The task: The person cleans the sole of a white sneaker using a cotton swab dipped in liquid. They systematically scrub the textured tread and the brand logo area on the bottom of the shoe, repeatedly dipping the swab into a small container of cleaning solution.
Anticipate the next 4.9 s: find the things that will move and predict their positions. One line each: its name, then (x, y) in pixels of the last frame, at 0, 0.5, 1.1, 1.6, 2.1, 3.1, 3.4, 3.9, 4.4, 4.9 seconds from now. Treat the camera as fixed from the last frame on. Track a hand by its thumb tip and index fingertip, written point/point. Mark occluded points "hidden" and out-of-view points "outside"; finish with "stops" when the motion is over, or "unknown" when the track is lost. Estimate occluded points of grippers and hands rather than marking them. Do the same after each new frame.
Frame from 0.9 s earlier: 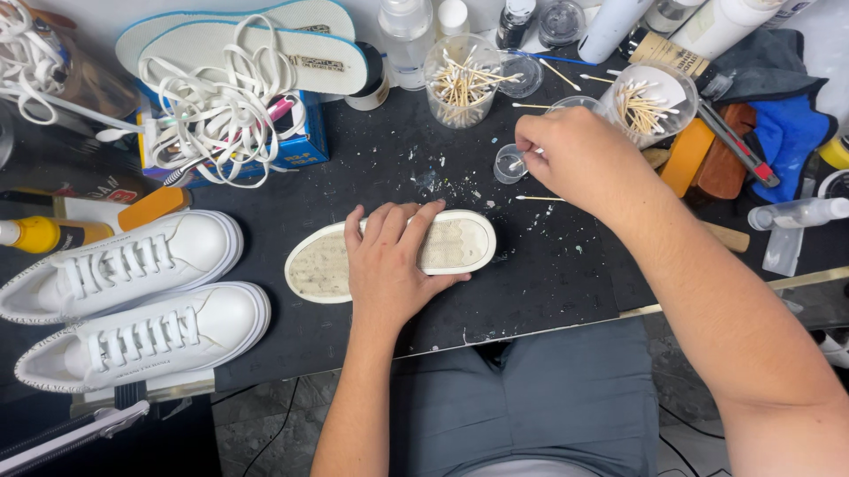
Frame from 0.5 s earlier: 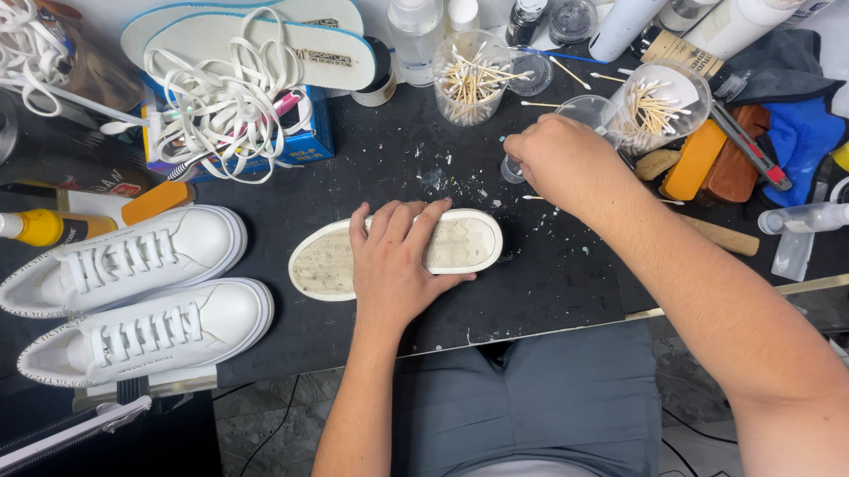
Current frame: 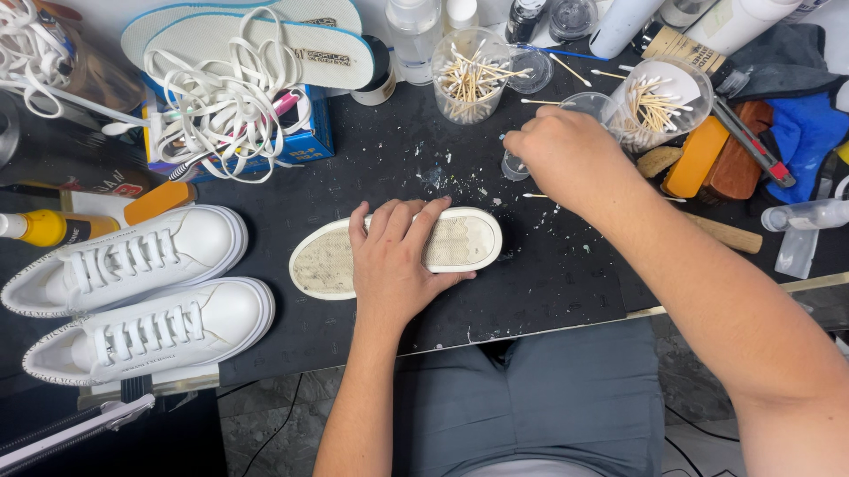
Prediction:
wooden cotton swab: (510, 204) (497, 233) (493, 234) (492, 247) (495, 241) (487, 237) (483, 243) (483, 222) (482, 234) (474, 216)
right hand: (536, 154)/(512, 145) (509, 238)/(506, 225) (508, 244)/(505, 232) (518, 258)/(499, 242) (511, 251)/(516, 242) (518, 250)/(493, 232) (515, 254)/(486, 235) (514, 233)/(493, 215) (516, 241)/(488, 223) (504, 224)/(483, 210)

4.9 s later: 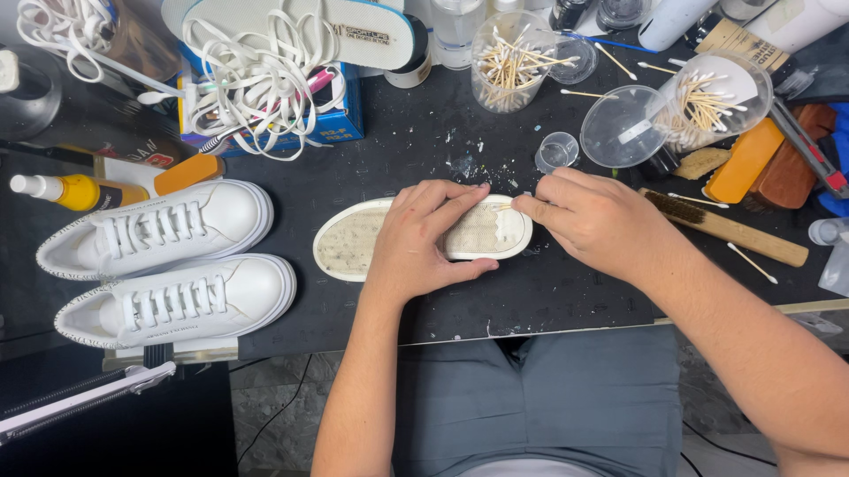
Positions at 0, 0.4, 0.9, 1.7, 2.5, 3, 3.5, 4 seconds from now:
wooden cotton swab: (508, 207) (511, 205) (517, 243) (517, 245) (515, 236) (511, 236) (513, 234) (511, 226)
right hand: (539, 217)/(519, 200) (544, 216)/(524, 199) (551, 264)/(528, 239) (551, 263)/(529, 238) (550, 257)/(527, 233) (543, 254)/(524, 234) (549, 247)/(524, 228) (547, 240)/(523, 218)

